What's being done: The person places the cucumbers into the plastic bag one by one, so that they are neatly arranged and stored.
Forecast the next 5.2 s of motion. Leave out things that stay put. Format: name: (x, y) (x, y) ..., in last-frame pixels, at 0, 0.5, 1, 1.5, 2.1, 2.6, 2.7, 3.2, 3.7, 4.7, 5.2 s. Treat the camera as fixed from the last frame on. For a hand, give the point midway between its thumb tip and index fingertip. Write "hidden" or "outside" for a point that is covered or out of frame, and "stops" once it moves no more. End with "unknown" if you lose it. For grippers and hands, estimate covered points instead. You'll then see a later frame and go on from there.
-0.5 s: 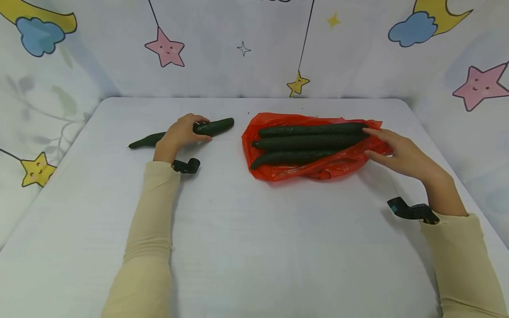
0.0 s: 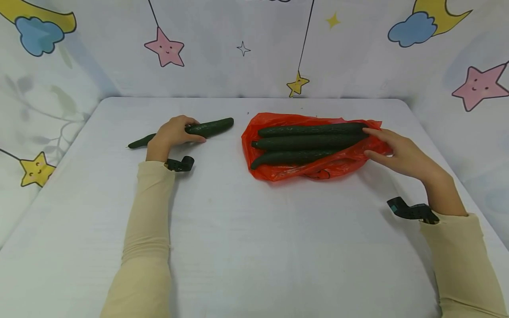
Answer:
long dark green cucumber: (181, 134) (183, 130) (190, 126) (198, 124) (208, 123) (222, 121) (224, 121) (243, 121) (268, 124) (306, 132) (313, 132)
left hand: (202, 132) (203, 126) (210, 122) (221, 121) (232, 123) (245, 123) (247, 124) (267, 124) (293, 126) (328, 133) (339, 134)

